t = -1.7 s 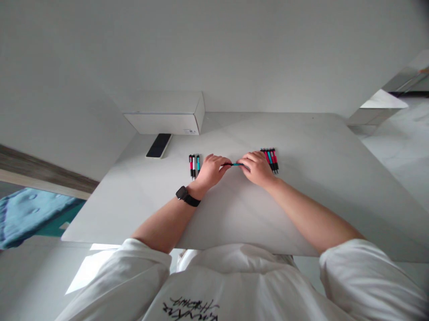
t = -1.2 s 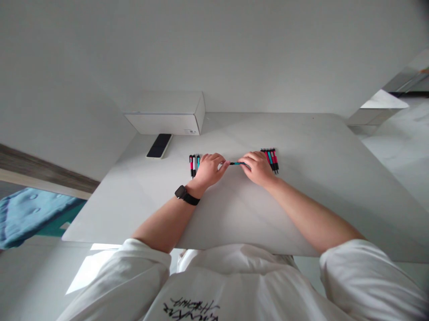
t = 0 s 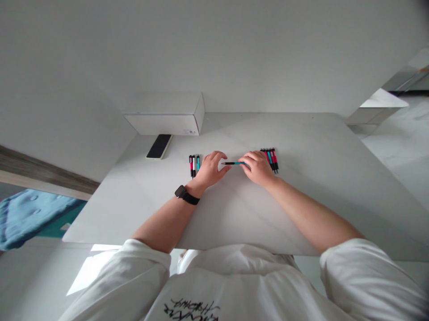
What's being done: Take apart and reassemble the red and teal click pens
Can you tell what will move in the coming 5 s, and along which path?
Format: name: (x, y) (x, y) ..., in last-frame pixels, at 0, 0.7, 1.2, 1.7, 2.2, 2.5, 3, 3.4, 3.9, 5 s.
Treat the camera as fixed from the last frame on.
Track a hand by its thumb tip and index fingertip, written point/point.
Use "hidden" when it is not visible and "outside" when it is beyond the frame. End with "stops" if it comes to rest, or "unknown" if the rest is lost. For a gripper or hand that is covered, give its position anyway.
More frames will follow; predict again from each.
teal click pen: (237, 163) (238, 163) (238, 164) (237, 164) (238, 153) (253, 156) (256, 160) (256, 159) (258, 158) (288, 141)
right hand: (242, 165)/(238, 163) (241, 165)/(238, 164) (242, 165)/(238, 164) (240, 166)/(238, 164) (250, 151)/(250, 148) (257, 146)/(256, 147) (265, 143)/(264, 154) (265, 144)/(265, 154) (269, 140)/(267, 152) (284, 142)/(284, 144)

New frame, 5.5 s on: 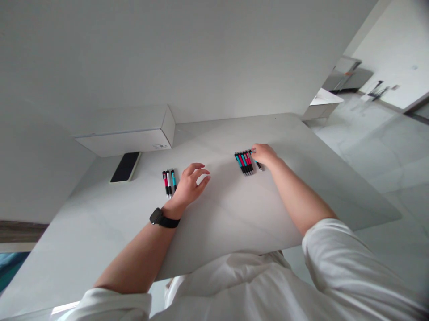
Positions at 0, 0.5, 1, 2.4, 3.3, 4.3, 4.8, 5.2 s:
teal click pen: (255, 159) (252, 161) (251, 162) (243, 162) stops
teal click pen: (174, 181) (174, 181) (174, 181) hidden (205, 182) (209, 175) stops
black pen grip section: hidden hidden hidden hidden (199, 184) (203, 175) stops
left hand: (209, 177)/(210, 174) (206, 175)/(207, 172) (201, 172)/(202, 169) (181, 179)/(179, 175) (201, 184)/(200, 183) (206, 176)/(207, 176) stops
right hand: (252, 155)/(251, 152) (248, 158)/(248, 153) (247, 161)/(248, 154) (226, 167)/(224, 167) (222, 170)/(219, 168) (216, 175)/(216, 176) stops

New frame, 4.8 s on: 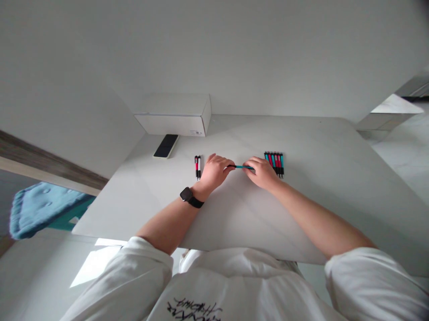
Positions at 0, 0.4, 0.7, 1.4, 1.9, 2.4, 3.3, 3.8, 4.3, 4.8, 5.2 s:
teal click pen: (240, 167) (240, 167) (240, 166) (240, 166) (240, 166) (241, 164) (259, 151) (255, 164) (257, 158) (257, 169) (251, 169)
left hand: (235, 167)/(235, 168) (235, 168)/(236, 168) (235, 167)/(235, 168) (234, 167)/(235, 167) (233, 166)/(234, 166) (232, 165)/(233, 164) (228, 161)/(229, 161) stops
right hand: (244, 169)/(243, 168) (245, 170)/(244, 168) (245, 169)/(244, 168) (245, 169)/(244, 168) (246, 169)/(244, 167) (247, 168)/(246, 163) (267, 147)/(267, 147) (260, 157)/(260, 156) (263, 152)/(266, 147) (257, 160)/(256, 160) (254, 169)/(253, 162)

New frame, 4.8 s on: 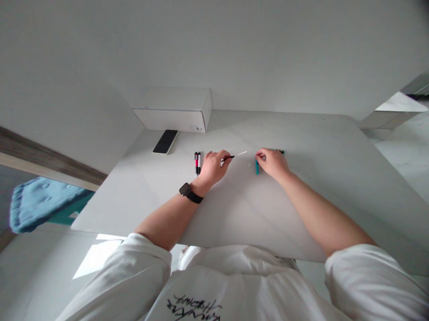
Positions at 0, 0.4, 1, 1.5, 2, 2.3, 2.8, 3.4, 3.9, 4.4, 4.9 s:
thin white ink refill: (241, 153) (240, 154) (241, 156) (244, 160) (245, 157) (246, 156) (246, 156) (257, 143) (246, 163) (245, 167) (245, 167)
right hand: (257, 157)/(256, 157) (255, 166)/(253, 159) (254, 169)/(251, 161) (249, 161)/(249, 163) (253, 156)/(252, 157) (254, 155)/(254, 156) (254, 155)/(254, 155) (273, 136)/(270, 139) (245, 153)/(248, 157) (245, 148)/(246, 150) (232, 155)/(232, 156)

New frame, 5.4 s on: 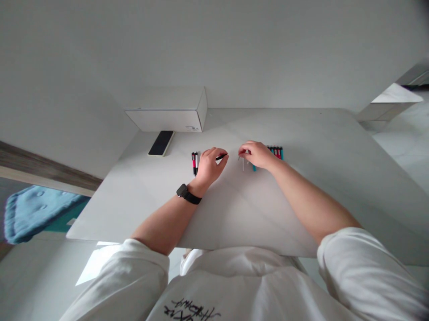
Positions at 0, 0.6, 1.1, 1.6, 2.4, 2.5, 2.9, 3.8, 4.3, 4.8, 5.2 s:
black pen grip section: (221, 157) (224, 159) (233, 152) (230, 153) (229, 152) (229, 152) (229, 151) (234, 149) (234, 154) (232, 165) (231, 164)
silver pen tip cone: (217, 160) (218, 160) (226, 153) (223, 153) (222, 152) (223, 151) (222, 152) (221, 162) stops
left hand: (227, 156)/(228, 156) (231, 160)/(230, 154) (228, 157)/(228, 152) (223, 153)/(225, 154) (222, 153)/(224, 152) (222, 152)/(224, 152) (222, 152)/(223, 152) (222, 161)/(225, 161) (222, 162)/(224, 159) (211, 156)/(219, 150) (195, 143)/(197, 136)
right hand: (240, 155)/(239, 156) (237, 153)/(236, 155) (237, 151)/(237, 156) (234, 152)/(235, 158) (233, 151)/(235, 156) (233, 152)/(234, 153) (234, 151)/(234, 152) (239, 149)/(237, 147) (239, 151)/(235, 150) (233, 161)/(229, 162) (241, 150)/(235, 147)

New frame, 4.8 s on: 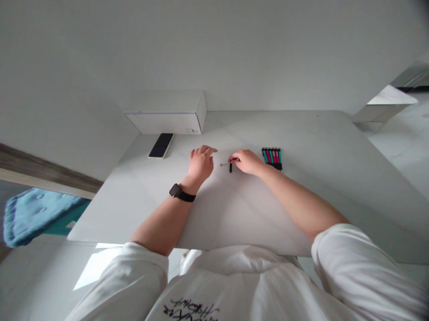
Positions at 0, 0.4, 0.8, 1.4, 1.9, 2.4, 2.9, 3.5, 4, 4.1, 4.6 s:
black pen grip section: (231, 167) (230, 165) (230, 165) (230, 165) (230, 165) (228, 164) (230, 154) stops
silver pen tip cone: (222, 165) (222, 165) (222, 165) (221, 164) (221, 156) (218, 151) (224, 154) stops
left hand: (210, 158)/(218, 152) (194, 145)/(197, 138) (204, 146)/(203, 140) (221, 165)/(224, 162) (219, 158)/(222, 157) (219, 153)/(219, 151) (225, 156)/(223, 154) stops
right hand: (232, 162)/(228, 163) (240, 151)/(233, 149) (255, 143)/(254, 143) (260, 154)/(261, 155) (240, 157)/(236, 157) (232, 163)/(228, 163) (234, 157)/(228, 153) (235, 158)/(228, 155) (234, 156)/(230, 153) (235, 156)/(231, 153) (234, 157)/(233, 155)

